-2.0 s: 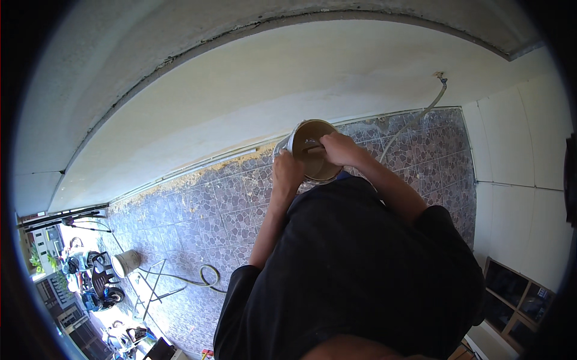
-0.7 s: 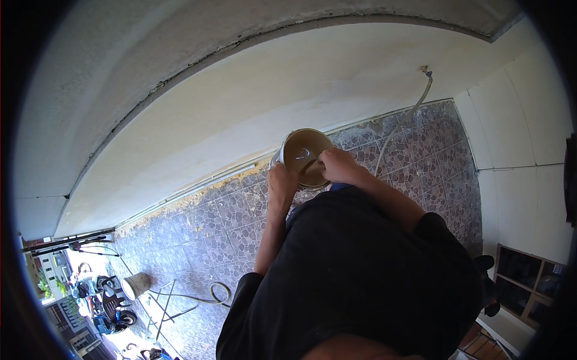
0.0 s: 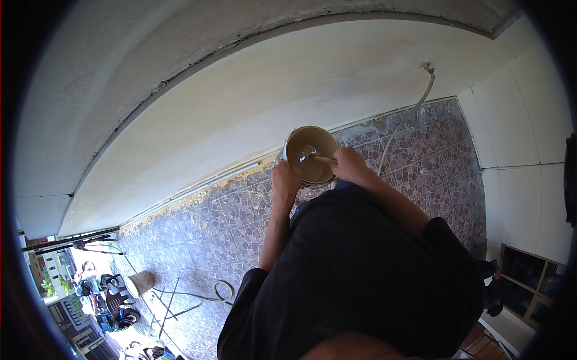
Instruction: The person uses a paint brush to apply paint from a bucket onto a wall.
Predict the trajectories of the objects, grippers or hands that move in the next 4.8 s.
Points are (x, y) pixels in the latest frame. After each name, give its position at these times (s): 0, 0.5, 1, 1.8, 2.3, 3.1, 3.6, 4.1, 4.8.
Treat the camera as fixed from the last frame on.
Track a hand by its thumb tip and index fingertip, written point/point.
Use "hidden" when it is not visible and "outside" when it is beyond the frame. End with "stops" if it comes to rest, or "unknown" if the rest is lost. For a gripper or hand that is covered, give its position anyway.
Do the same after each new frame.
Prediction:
small white paint bucket: (310, 157) (310, 154) (311, 154) (302, 155) (299, 159) (300, 161) (298, 162) (299, 163) (291, 167)
paint brush with red-tipped handle: (319, 159) (320, 160) (322, 154) (311, 89) (325, 55) (398, 51) (277, 69) (316, 54) (276, 60)
left hand: (291, 169)/(289, 170) (290, 167)/(289, 170) (292, 166)/(288, 168) (285, 168)/(282, 172) (282, 171)/(278, 177) (282, 173)/(277, 176) (280, 174)/(276, 178) (283, 173)/(277, 179) (275, 180)/(273, 186)
right hand: (328, 165)/(333, 164) (328, 162)/(336, 162) (335, 157)/(337, 164) (323, 102)/(317, 99) (333, 65)/(330, 61) (401, 56)/(399, 54) (284, 82)/(282, 76) (313, 64)/(308, 65) (284, 71)/(284, 60)

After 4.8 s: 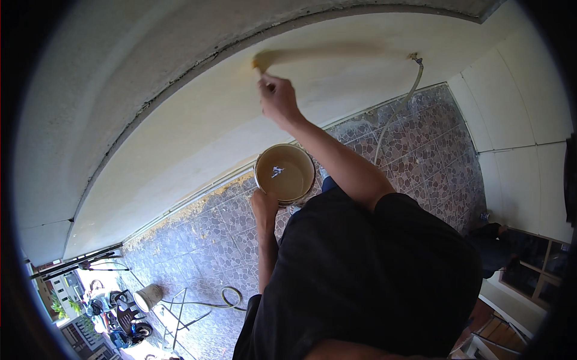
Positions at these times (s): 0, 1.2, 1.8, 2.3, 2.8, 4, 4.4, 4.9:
small white paint bucket: (285, 174) (280, 179) (280, 176) (294, 160) (309, 148) (310, 148) (306, 155) (298, 165)
paint brush with red-tipped handle: (259, 67) (372, 41) (262, 70) (392, 28) (413, 30) (364, 44) (366, 48) (327, 127)
left hand: (270, 189)/(268, 194) (266, 195)/(265, 197) (265, 193)/(262, 196) (276, 175)/(275, 179) (291, 157)/(288, 163) (295, 159)/(293, 164) (288, 169)/(286, 173) (277, 176)/(274, 178)
right hand: (267, 78)/(267, 66) (365, 45)/(361, 48) (270, 78)/(265, 76) (392, 36)/(387, 35) (410, 35)/(405, 34) (362, 52)/(365, 48) (365, 55)/(366, 52) (346, 135)/(344, 132)

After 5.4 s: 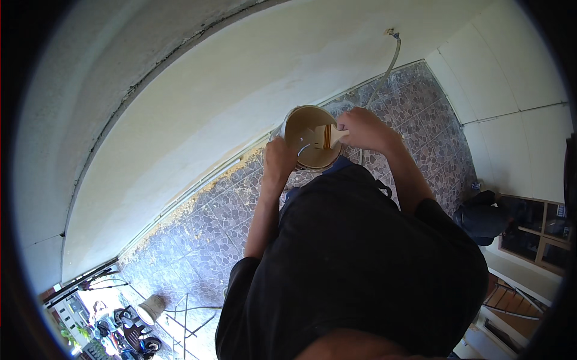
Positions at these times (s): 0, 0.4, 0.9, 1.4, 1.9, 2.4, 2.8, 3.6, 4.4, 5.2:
small white paint bucket: (310, 138) (334, 123) (359, 104) (352, 109) (357, 109) (366, 86) (371, 75) stops
paint brush with red-tipped handle: (327, 137) (342, 124) (361, 109) (358, 102) (371, 106) (377, 85) (380, 74) (380, 68) (376, 78) (375, 83)
left hand: (290, 145)/(285, 149) (315, 129)/(307, 128) (342, 113)/(332, 112) (337, 116)/(330, 120) (339, 115)/(334, 118) (353, 91)/(346, 94) (361, 79)/(355, 83) stops
right hand: (348, 136)/(346, 130) (350, 118)/(350, 118) (365, 107)/(365, 107) (373, 111)/(371, 107) (382, 111)/(385, 111) (390, 88)/(387, 86) (393, 82)/(391, 81) (384, 69)/(389, 70) (378, 78)/(382, 78) (382, 84)/(383, 83)

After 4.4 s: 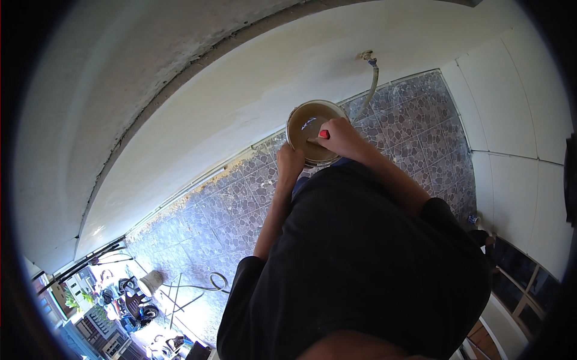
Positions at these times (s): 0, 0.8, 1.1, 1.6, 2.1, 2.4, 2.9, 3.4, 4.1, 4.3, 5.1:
small white paint bucket: (318, 133) (317, 132) (318, 133) (319, 131) (317, 130) (312, 130) (308, 131) (308, 131) (304, 132) stops
paint brush with red-tipped handle: (316, 139) (316, 142) (321, 151) (324, 151) (325, 149) (322, 147) (321, 146) stops
left hand: (298, 146)/(297, 147) (297, 145)/(295, 143) (298, 144)/(295, 143) (298, 144)/(295, 139) (296, 142)/(293, 138) (294, 142)/(292, 144) (290, 145)/(289, 148) (290, 144)/(288, 148) (287, 145)/(286, 151) stops
right hand: (317, 140)/(326, 137) (326, 144)/(328, 141) (333, 152)/(333, 150) (335, 143)/(332, 139) (357, 80)/(374, 60) (352, 78)/(363, 59) (354, 75)/(372, 57) (355, 77)/(367, 58) (343, 74)/(358, 61) (354, 75)/(363, 61) (358, 57)/(359, 58)

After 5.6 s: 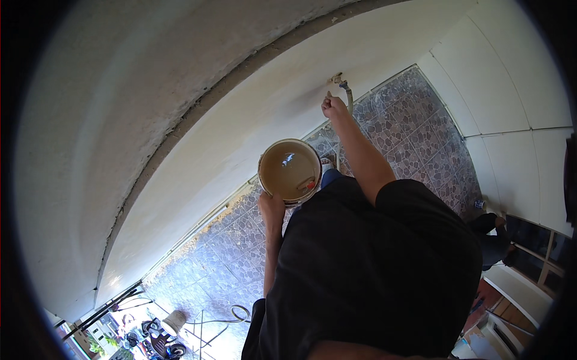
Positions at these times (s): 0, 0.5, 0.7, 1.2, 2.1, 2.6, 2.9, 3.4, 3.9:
paint brush with red-tipped handle: (306, 184) (307, 184) (309, 185) (307, 189) (312, 179) (302, 168) (301, 172) (302, 174) (306, 172)
right hand: (330, 92)/(329, 90) (360, 131)/(363, 134) (335, 110)/(337, 110) (329, 79)/(330, 83) (342, 83)/(345, 83) (343, 119)/(343, 119) (326, 94)/(324, 89) (327, 86)/(325, 82) (330, 103)/(329, 100)

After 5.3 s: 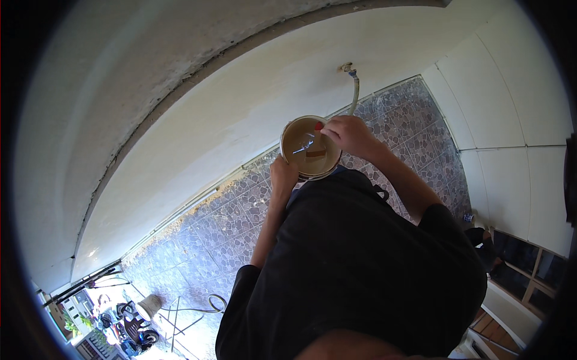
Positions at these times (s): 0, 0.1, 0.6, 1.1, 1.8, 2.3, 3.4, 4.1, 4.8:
paint brush with red-tipped handle: (316, 151) (316, 152) (312, 156) (311, 158) (303, 144) (307, 152) (306, 156) (307, 160) (312, 157)
right hand: (329, 131)/(331, 128) (322, 140)/(322, 137) (315, 149)/(318, 146) (312, 154)/(317, 149) (309, 151)/(318, 149) (314, 159)/(319, 159) (312, 163)/(314, 159) (314, 162)/(318, 160) (319, 160)/(321, 160)

